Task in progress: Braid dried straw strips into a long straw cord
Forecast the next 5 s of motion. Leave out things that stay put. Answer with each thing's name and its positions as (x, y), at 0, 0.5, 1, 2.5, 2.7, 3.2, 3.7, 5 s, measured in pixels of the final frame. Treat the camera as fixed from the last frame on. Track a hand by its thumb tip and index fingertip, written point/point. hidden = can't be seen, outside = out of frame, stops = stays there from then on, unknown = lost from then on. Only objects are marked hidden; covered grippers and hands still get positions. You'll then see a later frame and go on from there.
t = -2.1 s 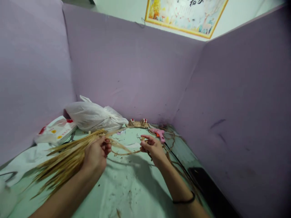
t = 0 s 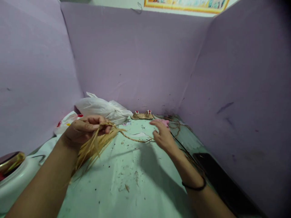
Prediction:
braided straw cord: (134, 140) (133, 125) (159, 146) (137, 149) (135, 146) (139, 143) (146, 137) (143, 127)
left hand: (96, 126)/(99, 127) (114, 137)/(116, 136) (141, 165)/(145, 160) (132, 137)/(134, 138) (131, 136)/(134, 137) (133, 140)/(136, 143) (141, 136)/(143, 137) (140, 132)/(141, 133)
right hand: (158, 133)/(153, 125) (143, 130)/(144, 131) (134, 137)/(136, 145) (136, 154)/(139, 154) (135, 155)/(137, 153) (143, 140)/(145, 140) (146, 127)/(145, 127) (146, 132)/(144, 133)

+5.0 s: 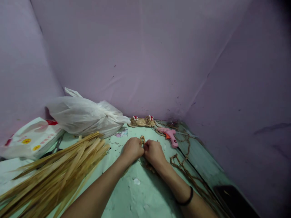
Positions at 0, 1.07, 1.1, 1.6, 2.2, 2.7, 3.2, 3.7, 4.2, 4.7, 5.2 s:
braided straw cord: (143, 141) (153, 145) (153, 145) (146, 142) (154, 140) (144, 140) stops
left hand: (140, 148)/(140, 149) (139, 148)/(140, 150) (139, 148)/(140, 150) (139, 149)/(140, 152) (142, 148)/(141, 149) (144, 146)/(141, 148) (144, 145)/(140, 148) (139, 147)/(137, 150) (150, 156)/(150, 155) (144, 144)/(145, 148) (144, 148)/(142, 148)
right hand: (147, 148)/(144, 149) (169, 147)/(165, 144) (166, 146)/(161, 143) (152, 145)/(150, 146) (172, 138)/(172, 139) (142, 146)/(142, 146) (144, 145)/(145, 147) (144, 147)/(144, 149) (146, 148)/(145, 148) (145, 147)/(146, 149) (146, 149)/(146, 151)

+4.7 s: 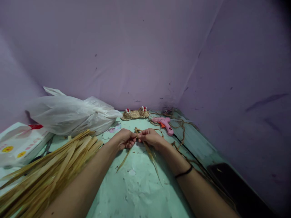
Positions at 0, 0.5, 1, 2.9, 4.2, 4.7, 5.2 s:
left hand: (138, 136)/(138, 140) (138, 140)/(136, 140) (138, 139)/(136, 139) (141, 148)/(142, 144) (139, 139)/(137, 143) (138, 141)/(135, 142) (135, 142)/(133, 142)
right hand: (138, 139)/(139, 141) (140, 140)/(140, 142) (144, 139)/(144, 141) (141, 141)/(138, 141) (140, 143)/(137, 141) (140, 143)/(139, 143) (136, 147)/(135, 147)

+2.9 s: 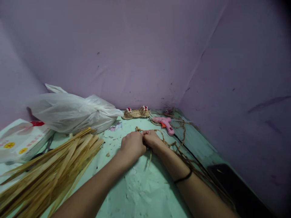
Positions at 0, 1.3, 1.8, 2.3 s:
left hand: (142, 147)/(143, 143) (139, 138)/(138, 142) (138, 140)/(136, 141) (136, 141)/(134, 140)
right hand: (141, 140)/(139, 140) (140, 142)/(137, 140) (141, 142)/(140, 142) (137, 146)/(136, 146)

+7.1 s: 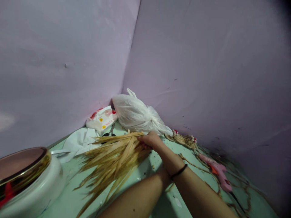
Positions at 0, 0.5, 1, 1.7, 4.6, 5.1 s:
braided straw cord: hidden hidden (193, 164) (193, 159) (193, 160) (189, 159)
single dried straw strip: (130, 147) (139, 144) (177, 156) (190, 185) hidden outside
right hand: (140, 139)/(143, 145) (150, 122)/(149, 124) (204, 144)/(204, 147) (195, 176)/(188, 170) unknown

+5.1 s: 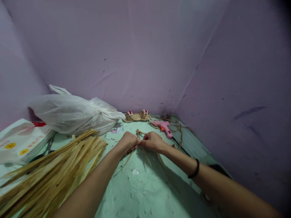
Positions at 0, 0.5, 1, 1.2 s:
single dried straw strip: (163, 165) (154, 162) (121, 177) (121, 177)

